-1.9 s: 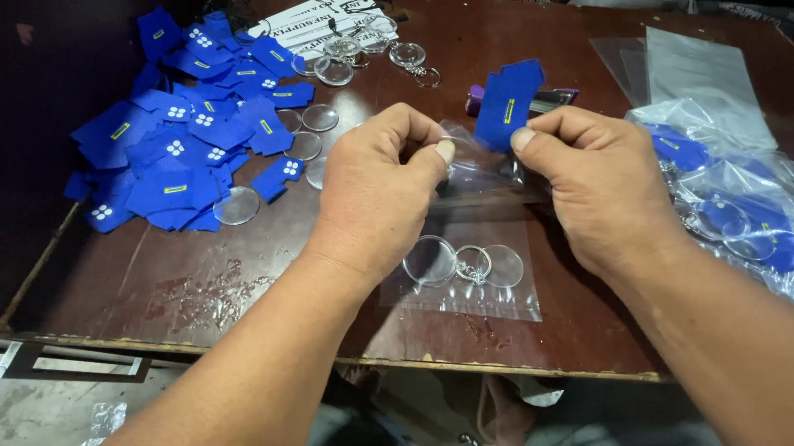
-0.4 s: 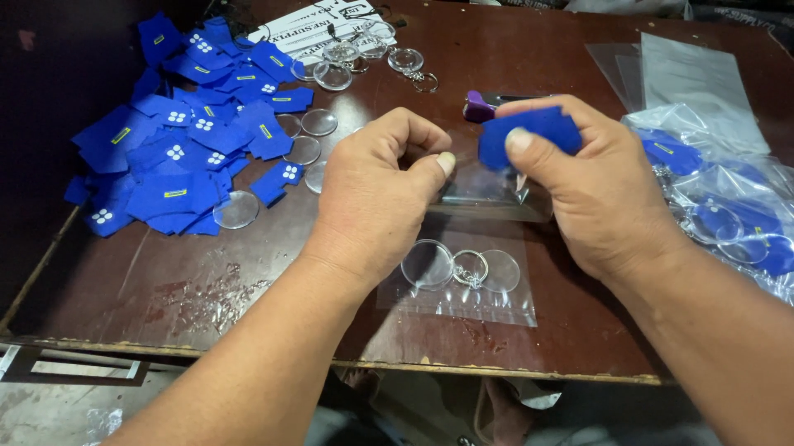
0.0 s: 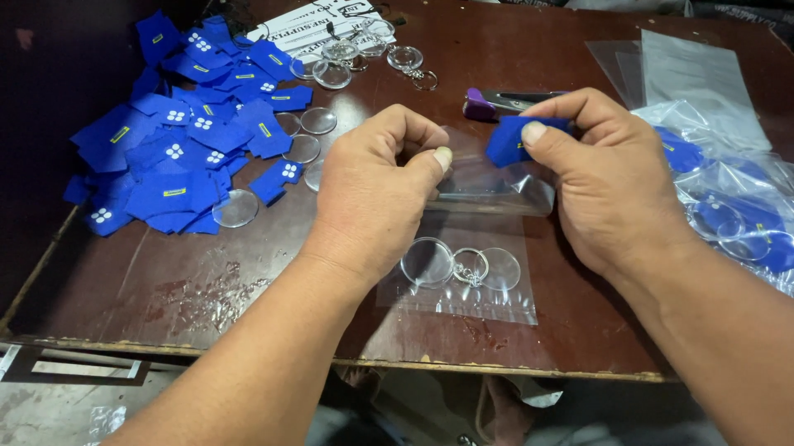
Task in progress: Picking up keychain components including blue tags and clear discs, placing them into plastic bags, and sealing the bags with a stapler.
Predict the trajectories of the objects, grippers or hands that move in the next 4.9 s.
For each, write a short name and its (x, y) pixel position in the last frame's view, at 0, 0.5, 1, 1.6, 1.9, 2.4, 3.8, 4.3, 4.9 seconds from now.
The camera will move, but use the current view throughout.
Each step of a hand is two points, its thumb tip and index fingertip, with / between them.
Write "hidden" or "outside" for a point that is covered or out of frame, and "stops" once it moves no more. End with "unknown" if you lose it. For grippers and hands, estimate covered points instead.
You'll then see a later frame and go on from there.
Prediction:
blue tag with yellow label: (524, 139) (525, 130) (522, 135) (535, 125) (540, 124) (551, 108) (530, 103) (491, 138) (507, 127)
left hand: (439, 159)/(445, 156) (439, 162)/(446, 161) (440, 162)/(447, 165) (430, 150)/(447, 146) (433, 150)/(428, 141) (433, 150)/(433, 154) (432, 147)/(428, 153) (405, 124)/(405, 130) (428, 139)/(433, 153)
right hand: (520, 130)/(521, 121) (530, 113)/(542, 98) (524, 116)/(542, 115) (535, 127)/(557, 93) (560, 117)/(584, 102) (560, 108)/(578, 101) (554, 106)/(562, 128) (513, 134)/(521, 153) (527, 131)/(537, 142)

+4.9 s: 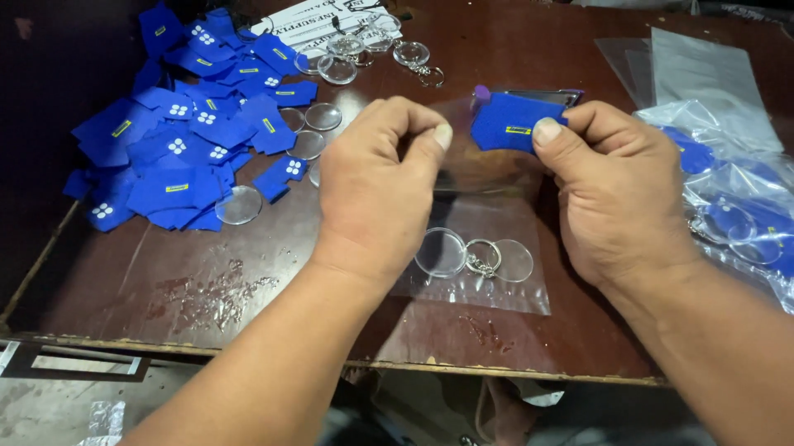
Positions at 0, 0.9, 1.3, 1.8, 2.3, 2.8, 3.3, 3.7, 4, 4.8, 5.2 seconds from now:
blue tag with yellow label: (516, 124) (533, 87) (517, 105) (537, 96) (525, 117) (528, 112) (510, 138) (523, 121) (539, 105) (529, 102) (500, 134)
left hand: (435, 135)/(441, 150) (449, 159)/(454, 172) (456, 162)/(460, 174) (451, 159)/(459, 169) (452, 159)/(457, 169) (454, 156)/(456, 169) (452, 147)/(455, 166) (446, 145)/(452, 168) (444, 141)/(450, 164) stops
right hand: (536, 128)/(546, 140) (552, 102)/(557, 110) (541, 115)/(546, 130) (558, 108)/(562, 115) (548, 116)/(553, 146) (550, 116)/(556, 139) (524, 139)/(527, 159) (537, 127)/(539, 141) (563, 105)/(570, 139) (552, 113)/(553, 142) (522, 132)/(524, 158)

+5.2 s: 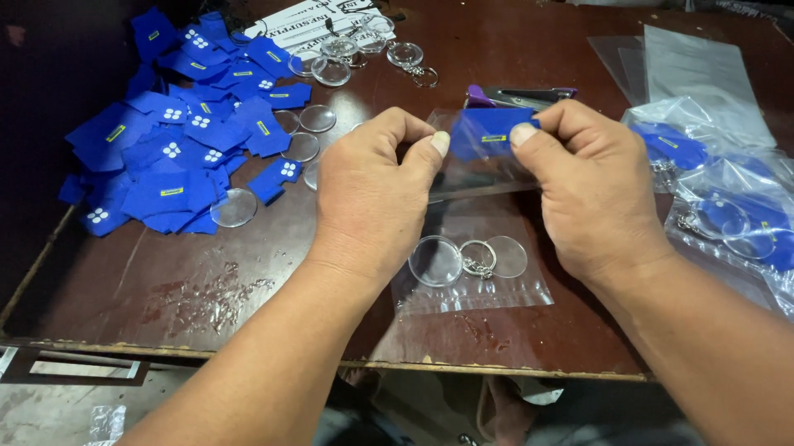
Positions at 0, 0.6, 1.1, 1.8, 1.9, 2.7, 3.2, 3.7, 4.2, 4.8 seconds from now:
clear plastic bag with discs and key ring: (474, 211) (472, 210) (472, 210) (471, 210) (471, 210) (467, 208) (461, 204) (471, 203) (472, 193) (472, 192)
blue tag with yellow label: (494, 133) (491, 129) (535, 92) (518, 96) (516, 96) (497, 108) (466, 102) (488, 77) (486, 71) (524, 32)
left hand: (436, 142)/(440, 160) (432, 135)/(432, 150) (432, 141)/(432, 156) (431, 138)/(424, 150) (430, 137)/(423, 151) (437, 132)/(438, 148) (425, 118)/(433, 131) (434, 99)/(440, 137) (438, 127)/(437, 133) (420, 136)/(419, 142)
right hand: (516, 130)/(517, 157) (512, 128)/(516, 155) (557, 108)/(550, 114) (545, 109)/(558, 141) (546, 110)/(555, 140) (516, 114)/(515, 135) (480, 121)/(460, 125) (506, 102)/(506, 100) (504, 90)/(521, 117) (551, 54)/(549, 72)

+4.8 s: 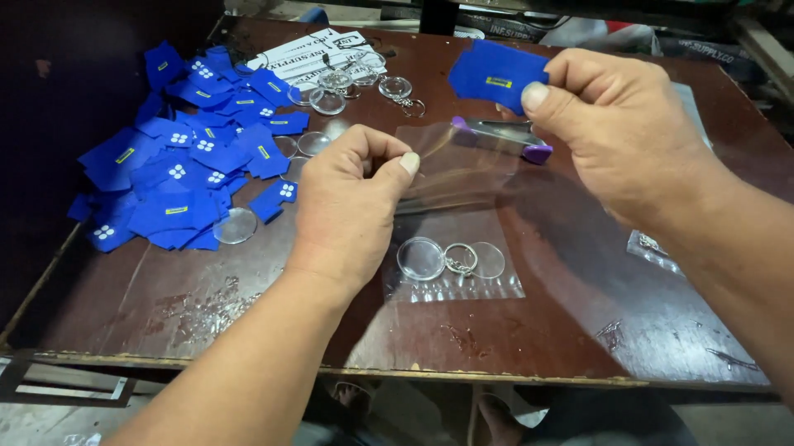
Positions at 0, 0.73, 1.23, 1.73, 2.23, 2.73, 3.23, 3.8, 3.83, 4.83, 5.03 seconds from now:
blue tag with yellow label: (499, 77) (486, 137) (515, 109) (518, 99) (494, 126) (479, 130) (461, 107) (472, 120) (472, 120) (455, 147) (455, 146)
left hand: (410, 163)/(409, 169) (410, 162)/(406, 169) (409, 164)/(407, 171) (409, 166)/(408, 173) (410, 164)/(410, 169) (407, 160)/(408, 167) (405, 151)/(406, 154) (414, 154)/(420, 158) (414, 154)/(420, 157) (416, 140)/(419, 144) (416, 140)/(421, 142)
right hand: (522, 95)/(521, 111) (521, 137)/(533, 164) (555, 106)/(548, 119) (555, 96)/(561, 115) (532, 121)/(529, 148) (510, 132)/(517, 137) (500, 117)/(481, 111) (505, 113)/(490, 114) (503, 111)/(489, 112) (492, 131)/(476, 143) (490, 129)/(469, 127)

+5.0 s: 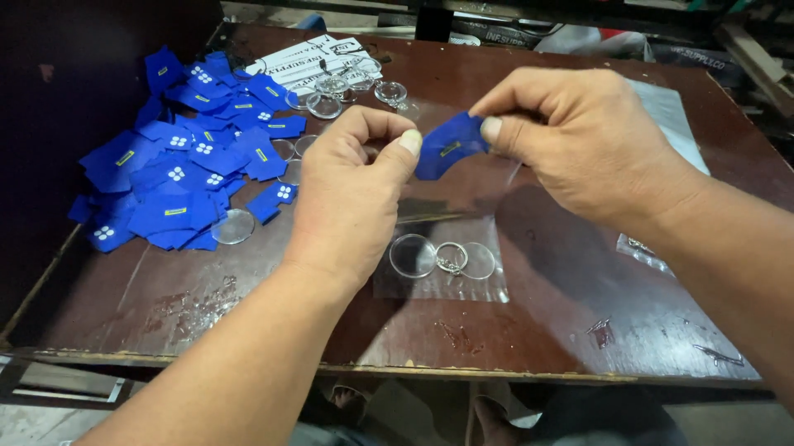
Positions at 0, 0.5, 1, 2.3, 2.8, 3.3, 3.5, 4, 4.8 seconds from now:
clear plastic bag with discs and key ring: (447, 206) (467, 173) (450, 170) (410, 152) (409, 144) (433, 150) (419, 179) (426, 194) (439, 204)
blue tag with yellow label: (449, 146) (463, 179) (449, 185) (418, 167) (446, 187) (468, 202) (444, 214) (446, 235) (458, 247)
left hand: (411, 140)/(416, 142) (408, 151)/(404, 145) (433, 157)/(434, 168) (388, 127)/(386, 131) (393, 102)/(398, 115) (385, 124)/(393, 135) (393, 151)/(403, 167) (390, 164)/(395, 162) (257, 144)/(261, 127)
right hand: (483, 130)/(463, 128) (520, 76)/(501, 81) (496, 79)/(482, 40) (514, 170)/(519, 120) (535, 160)/(521, 129) (523, 165)/(501, 138) (498, 177)/(492, 141) (470, 169)/(483, 113) (476, 179)/(467, 181)

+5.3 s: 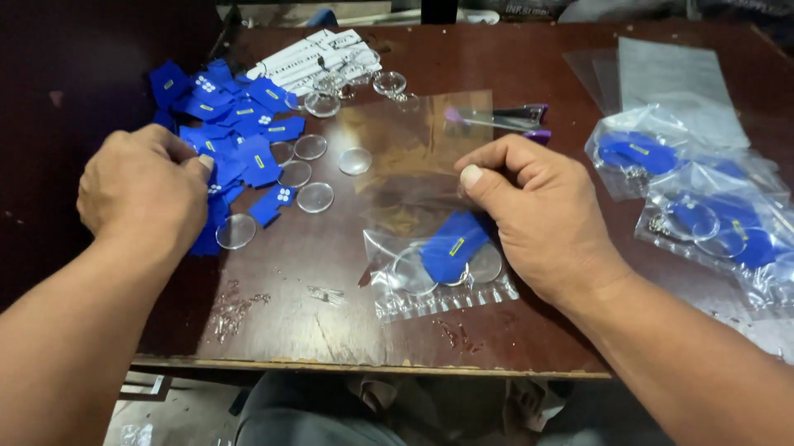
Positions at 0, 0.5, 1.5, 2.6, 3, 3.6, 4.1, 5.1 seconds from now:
clear plastic bag with discs and key ring: (431, 206) (430, 208) (447, 204) (458, 215) (443, 206) (448, 194) (423, 151) (376, 65)
blue tag with yellow label: (454, 245) (453, 247) (460, 242) (470, 253) (460, 245) (464, 242) (449, 205) (393, 40)
small blue tag with white dots: hidden (179, 150) (396, 169) (436, 193) (444, 184) (455, 192) (428, 197) (428, 197)
left hand: (208, 162)/(196, 161) (163, 139)/(170, 131) (381, 173)/(387, 167) (432, 190)/(439, 186) (416, 168)/(426, 178) (407, 152)/(418, 159) (373, 92)/(383, 104) (378, 16)/(334, 9)
right hand: (467, 175)/(454, 176) (466, 177)/(453, 179) (470, 166)/(461, 158) (476, 162)/(465, 159) (471, 170)/(467, 158) (482, 159)/(484, 161) (503, 153)/(508, 122) (316, 257)/(265, 281)

